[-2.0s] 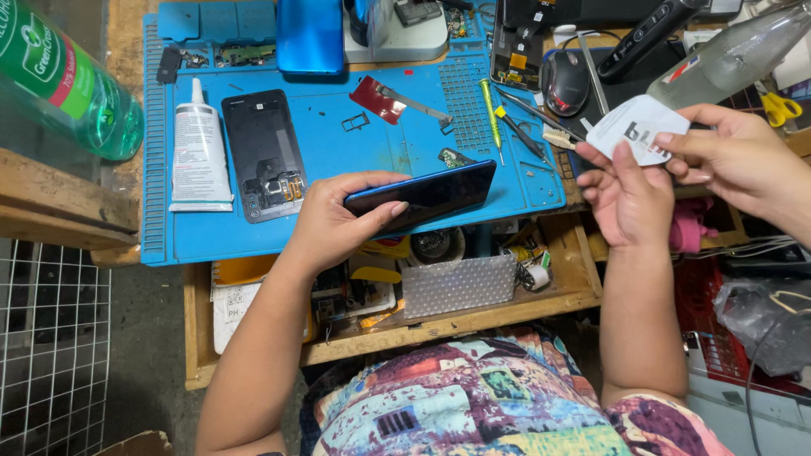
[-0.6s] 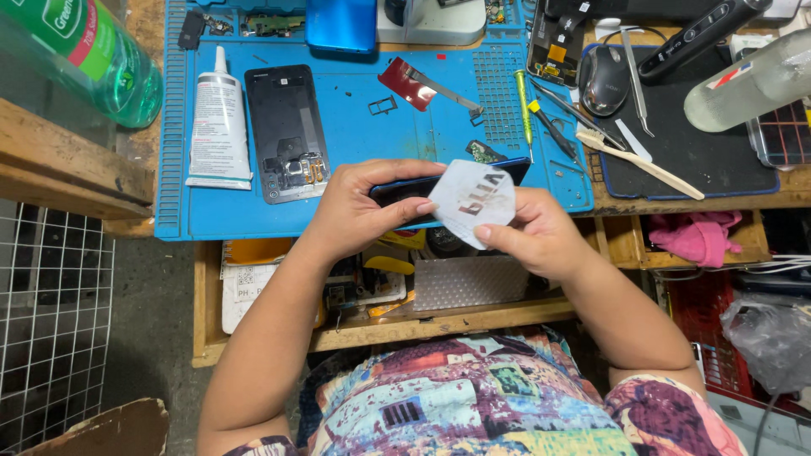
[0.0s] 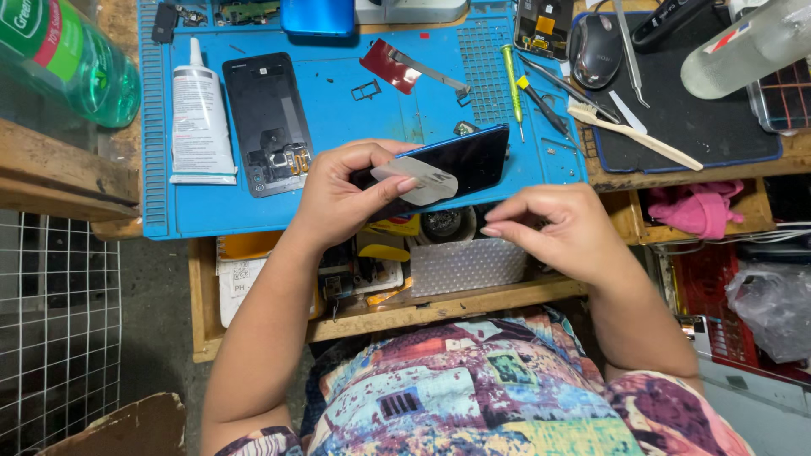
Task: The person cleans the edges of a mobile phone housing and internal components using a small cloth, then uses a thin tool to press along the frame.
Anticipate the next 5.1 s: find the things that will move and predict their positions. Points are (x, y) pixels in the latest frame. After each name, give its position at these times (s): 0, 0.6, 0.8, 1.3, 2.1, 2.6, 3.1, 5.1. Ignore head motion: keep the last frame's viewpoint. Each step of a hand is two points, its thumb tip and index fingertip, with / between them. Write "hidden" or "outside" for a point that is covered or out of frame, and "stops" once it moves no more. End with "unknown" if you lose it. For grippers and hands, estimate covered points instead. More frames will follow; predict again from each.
blue-framed smartphone: (444, 168) (442, 169) (448, 164) (450, 162) (444, 167) (443, 169) (444, 164) (468, 164)
bubble wrap pouch: (466, 267) (473, 268) (528, 244) (497, 267) (459, 307) stops
yellow-handled pliers: (387, 241) (387, 241) (387, 241) (387, 241) (393, 233) (397, 228) (402, 240) (410, 231)
left hand: (409, 186)/(400, 181) (411, 185)/(401, 182) (412, 181)/(406, 177) (413, 179)/(408, 173) (408, 185)/(402, 178) (409, 183)/(404, 177) (414, 180)/(404, 176) (416, 183)/(417, 171)
right hand: (494, 229)/(492, 217) (514, 269)/(506, 255) (578, 241)/(564, 226) (538, 266)/(514, 250) (401, 265)/(386, 253) (428, 265)/(412, 254) (423, 270)/(419, 246) outside

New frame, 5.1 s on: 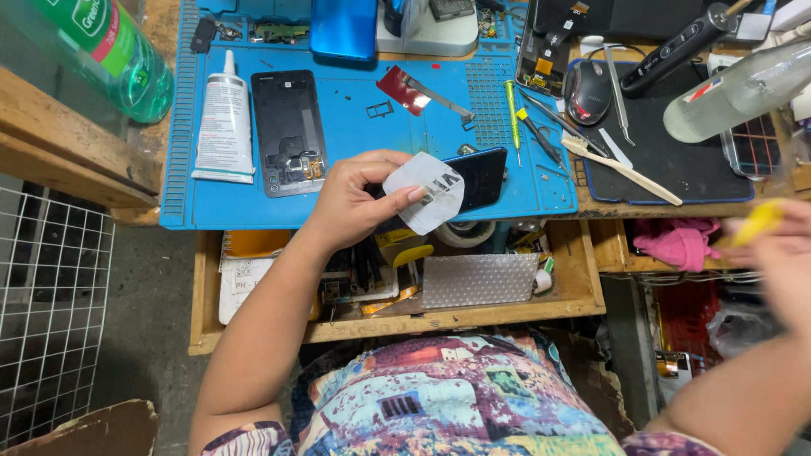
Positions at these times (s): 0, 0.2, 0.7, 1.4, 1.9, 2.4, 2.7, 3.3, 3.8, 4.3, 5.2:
blue-framed smartphone: (466, 181) (472, 181) (466, 180) (471, 184) (471, 185) (475, 199) (473, 203) (466, 221) (472, 201) (468, 190) (434, 203)
yellow-handled scissors: (755, 224) (544, 245) (469, 233) (479, 237) (467, 248) (469, 242) (482, 234) (491, 220) (622, 188) outside outside
left hand: (418, 195)/(419, 186) (421, 192)/(424, 183) (415, 193)/(417, 186) (418, 204)/(419, 187) (413, 191)/(418, 183) (415, 197)/(421, 190) (415, 198)/(421, 191) (421, 203)/(425, 196) (419, 193)/(421, 189) (420, 177)/(418, 172) (435, 194)/(431, 180)
right hand: (784, 234)/(788, 228) (532, 261)/(524, 240) (460, 262)/(457, 232) (470, 259)/(473, 234) (454, 270)/(458, 247) (455, 260)/(461, 239) (480, 251)/(474, 227) (495, 248)/(485, 211) (610, 194)/(639, 162) outside (448, 200)/(466, 179)

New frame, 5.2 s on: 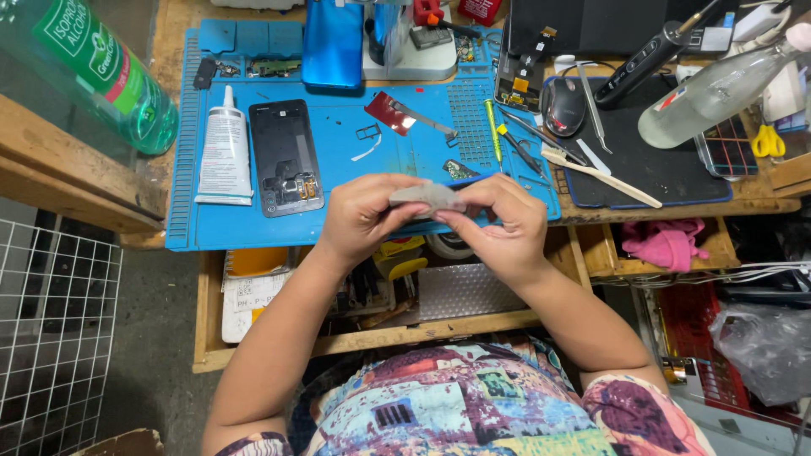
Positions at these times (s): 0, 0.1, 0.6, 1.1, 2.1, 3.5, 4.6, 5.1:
blue-framed smartphone: (424, 218) (434, 204) (448, 201) (446, 200) (444, 198) (439, 205) stops
thin white plastic sheet with lettering: (426, 198) (430, 209) (585, 198) (573, 199) (546, 218) (504, 230) stops
left hand: (425, 209)/(421, 196) (423, 212)/(422, 202) (428, 202)/(429, 169) (425, 206)/(429, 186) (424, 203)/(431, 182) (423, 216)/(432, 190) stops
right hand: (437, 215)/(453, 195) (447, 220)/(462, 211) (603, 206)/(622, 201) (557, 205)/(594, 177) (519, 197)/(541, 199) (488, 208)/(494, 200) stops

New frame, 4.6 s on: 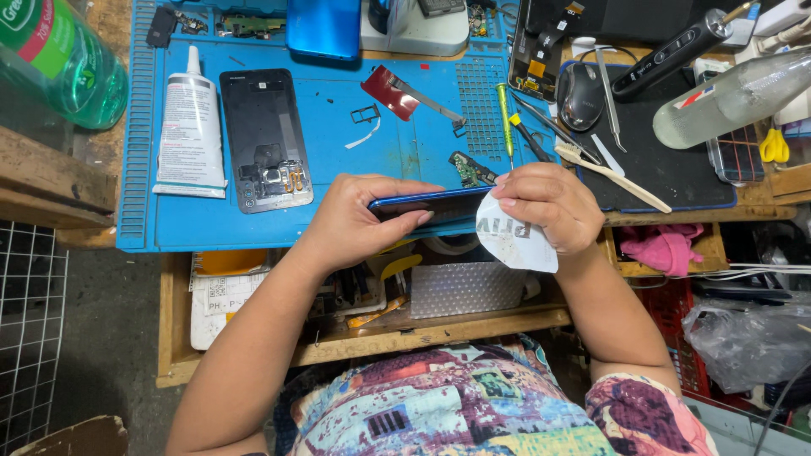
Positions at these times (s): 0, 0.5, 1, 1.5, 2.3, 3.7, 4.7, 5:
blue-framed smartphone: (441, 209) (441, 208) (441, 210) (441, 211) (437, 202) (406, 204) (401, 200) (391, 197)
thin white plastic sheet with lettering: (513, 234) (514, 236) (513, 238) (500, 240) (486, 237) (436, 241) (431, 233) (406, 239)
right hand: (491, 208)/(508, 201) (492, 210)/(509, 203) (490, 208)/(507, 201) (487, 206)/(499, 201) (466, 209)/(472, 201) (419, 215)/(415, 196) (414, 213)/(411, 185) (401, 220)/(387, 191)

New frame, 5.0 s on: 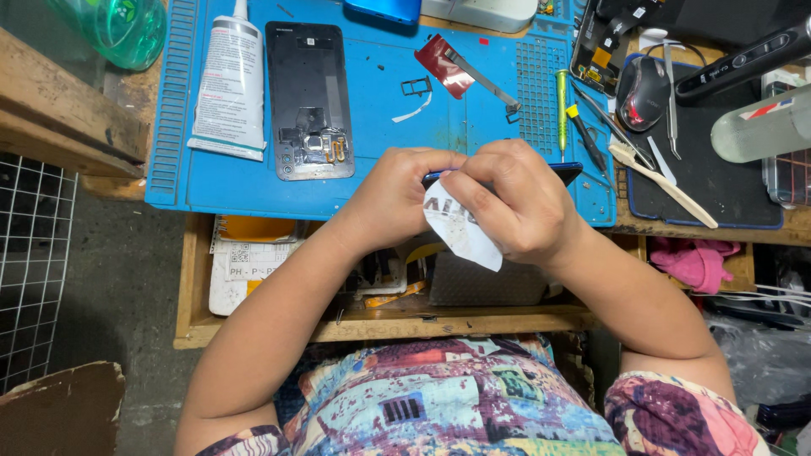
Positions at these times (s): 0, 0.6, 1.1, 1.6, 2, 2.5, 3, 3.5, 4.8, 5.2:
thin white plastic sheet with lettering: (459, 228) (470, 212) (482, 203) (474, 206) (475, 207) (472, 209) (480, 204) (476, 212) (459, 222) (524, 198)
right hand: (453, 206)/(449, 173) (447, 196)/(445, 165) (453, 184)/(447, 168) (443, 188)/(443, 162) (441, 188)/(444, 164) (441, 185)/(442, 163) (444, 181)/(444, 165) (442, 196)/(442, 173) (440, 206)/(437, 178) (464, 191)/(466, 174)

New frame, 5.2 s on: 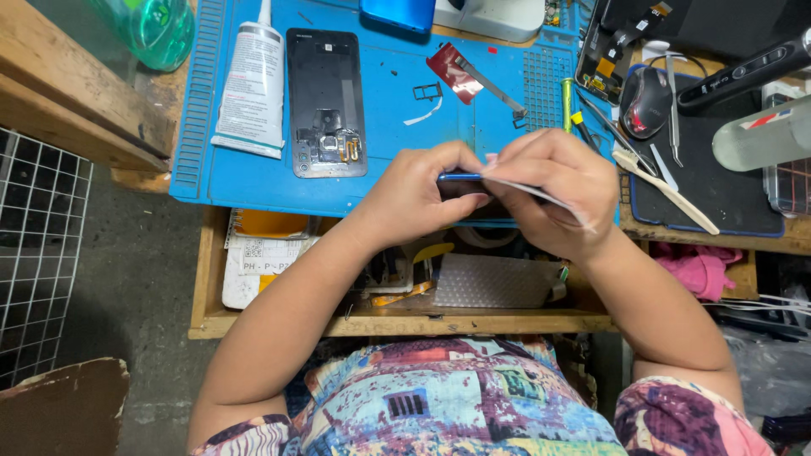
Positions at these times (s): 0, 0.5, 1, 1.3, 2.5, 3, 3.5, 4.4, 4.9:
blue-framed smartphone: (466, 187) (487, 191) (465, 214) (473, 222) (485, 219) (484, 220) (484, 223) (483, 223) (475, 227)
thin white plastic sheet with lettering: (539, 196) (575, 190) (583, 208) (573, 217) (567, 192) (562, 193) (555, 204) (556, 204) (537, 211)
left hand: (482, 201)/(476, 175) (447, 209)/(477, 125) (407, 172)/(500, 140) (436, 171)/(514, 155) (457, 177)/(521, 164) (458, 176)/(517, 164) (470, 175)/(517, 166) stops
right hand: (480, 188)/(483, 172) (519, 185)/(525, 177) (524, 205)/(539, 186) (541, 211)/(535, 193) (536, 178)/(535, 171) (533, 175)/(538, 166) (528, 176)/(534, 167) (527, 177)/(533, 169) (509, 190)/(522, 175)

